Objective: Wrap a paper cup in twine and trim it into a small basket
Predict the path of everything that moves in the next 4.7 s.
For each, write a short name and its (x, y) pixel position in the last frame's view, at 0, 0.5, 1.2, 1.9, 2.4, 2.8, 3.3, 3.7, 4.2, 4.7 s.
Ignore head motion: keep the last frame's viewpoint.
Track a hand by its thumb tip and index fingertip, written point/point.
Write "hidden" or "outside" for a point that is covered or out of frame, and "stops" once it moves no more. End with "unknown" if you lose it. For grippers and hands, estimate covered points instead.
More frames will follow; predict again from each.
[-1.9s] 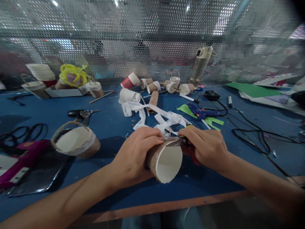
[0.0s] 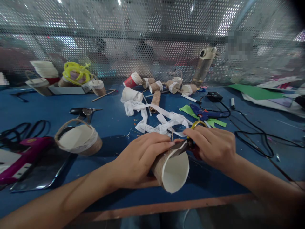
twine-wrapped paper cup: (171, 169) (171, 171) (172, 176) (173, 180) (172, 184) (172, 185) (172, 189) (172, 192) (173, 197) (172, 195)
scissors with yellow and red handles: (189, 143) (190, 144) (191, 146) (190, 148) (190, 149) (189, 151) (189, 153) (188, 156) (188, 160) (187, 160)
left hand: (172, 181)/(174, 149) (174, 191)/(175, 150) (174, 194)/(177, 155) (175, 204)/(178, 158) (174, 211)/(180, 163) (174, 216)/(180, 167) (173, 219)/(178, 171) (171, 221)/(177, 175) (169, 225)/(183, 177) outside/(176, 178)
right hand: (190, 134)/(185, 133) (188, 134)/(185, 134) (180, 140)/(185, 135) (180, 141)/(183, 136) (180, 142)/(184, 138) (180, 144)/(184, 139) (179, 145)/(184, 142) (179, 148)/(183, 144) (178, 151)/(183, 147) (181, 149)/(181, 145)

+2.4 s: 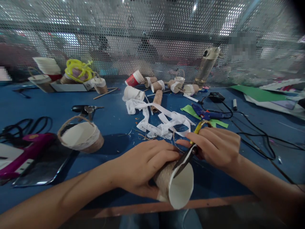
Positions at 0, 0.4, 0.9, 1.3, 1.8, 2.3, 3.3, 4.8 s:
twine-wrapped paper cup: (174, 183) (174, 184) (174, 188) (174, 191) (174, 196) (174, 194) (174, 194) (175, 201)
scissors with yellow and red handles: (192, 149) (191, 151) (191, 153) (190, 155) (190, 160) (189, 160) (188, 159) (187, 165)
left hand: (176, 210)/(183, 162) (176, 215)/(183, 166) (174, 218)/(180, 170) (173, 220)/(179, 174) (171, 224)/(185, 176) outside/(178, 177) outside/(183, 176) outside/(184, 187)
right hand: (182, 142)/(187, 138) (182, 143)/(186, 139) (181, 144)/(186, 141) (180, 147)/(186, 143) (180, 151)/(185, 147) (183, 148)/(183, 145) (179, 150)/(183, 146) (176, 155)/(179, 148)

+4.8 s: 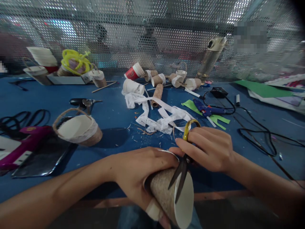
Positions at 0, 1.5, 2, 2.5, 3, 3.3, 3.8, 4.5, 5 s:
scissors with yellow and red handles: (185, 160) (187, 162) (188, 158) (189, 155) (189, 153) (189, 154) (189, 156) (188, 159) (187, 158)
left hand: outside/(182, 181) outside/(184, 192) outside/(186, 183) outside/(182, 175) outside/(183, 171) outside/(186, 172) outside/(185, 177) outside/(189, 184) outside/(192, 183)
right hand: (175, 149)/(178, 143) (174, 150)/(181, 147) (175, 149)/(179, 143) (177, 145)/(181, 140) (177, 143)/(182, 139) (178, 144)/(182, 139) (176, 145)/(182, 141) stops

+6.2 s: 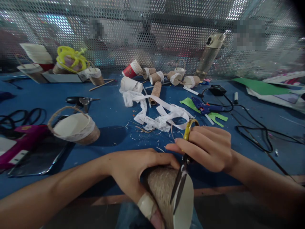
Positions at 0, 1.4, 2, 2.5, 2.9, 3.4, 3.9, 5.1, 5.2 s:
twine-wrapped paper cup: (171, 197) (169, 195) (162, 188) (163, 178) (162, 180) (163, 185) (163, 186) (162, 180) (163, 179)
scissors with yellow and red handles: (185, 160) (183, 159) (176, 153) (176, 145) (179, 147) (178, 151) (178, 150) (179, 145) (179, 143)
left hand: outside/(181, 182) outside/(179, 183) outside/(171, 182) (145, 215)/(170, 173) (150, 213)/(175, 175) (145, 222)/(177, 181) (154, 201)/(175, 178) (156, 193)/(172, 165) (148, 207)/(174, 167)
right hand: (172, 146)/(178, 143) (171, 146)/(177, 144) (164, 140)/(169, 138) (166, 136)/(170, 134) (168, 135)/(173, 133) (166, 137)/(171, 136) (165, 137)/(170, 135) (167, 134)/(173, 130) (169, 131)/(173, 128)

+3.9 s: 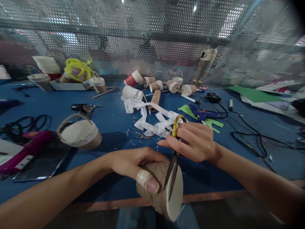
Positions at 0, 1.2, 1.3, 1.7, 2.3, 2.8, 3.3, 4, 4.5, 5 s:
twine-wrapped paper cup: (162, 188) (161, 182) (162, 181) (162, 179) (160, 183) (160, 183) (160, 186) (160, 186) (159, 181) (161, 171)
scissors with yellow and red handles: (175, 155) (177, 150) (177, 148) (176, 148) (178, 151) (178, 152) (178, 155) (178, 157) (178, 153) (184, 150)
left hand: (153, 201)/(174, 182) (155, 193)/(171, 169) (148, 206)/(172, 171) (147, 202)/(168, 164) (149, 206)/(168, 171) (150, 205)/(168, 171) (151, 201)/(169, 173) (156, 192)/(170, 175) (157, 179)/(170, 167) (155, 172)/(171, 156)
right hand: (164, 143)/(169, 140) (166, 140)/(171, 136) (168, 137)/(172, 134) (168, 137)/(172, 134) (167, 142)/(172, 137) (168, 141)/(172, 139) (167, 143)/(172, 140) (167, 144)/(172, 143) (167, 141)/(174, 141) (172, 135)/(178, 135)

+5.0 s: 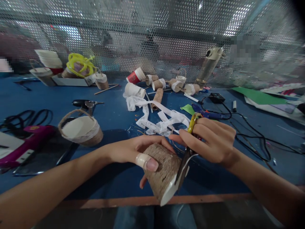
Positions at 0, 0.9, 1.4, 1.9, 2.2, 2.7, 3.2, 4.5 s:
twine-wrapped paper cup: (164, 171) (166, 167) (165, 162) (164, 163) (164, 161) (164, 163) (165, 161) (160, 123)
scissors with yellow and red handles: (188, 151) (188, 148) (187, 145) (188, 146) (186, 147) (186, 150) (184, 149) (193, 127)
left hand: (158, 172)/(174, 156) (164, 162)/(172, 155) (167, 152)/(171, 151) (167, 153)/(171, 152) (169, 150)/(172, 152) (169, 149)/(172, 155) (169, 143)/(171, 156) (165, 134)/(155, 109)
right hand: (176, 135)/(181, 134) (175, 136)/(182, 135) (180, 130)/(181, 131) (179, 131)/(183, 133) (181, 129)/(179, 132) (179, 132)/(179, 135) (178, 132)/(177, 135) (183, 124)/(182, 127)

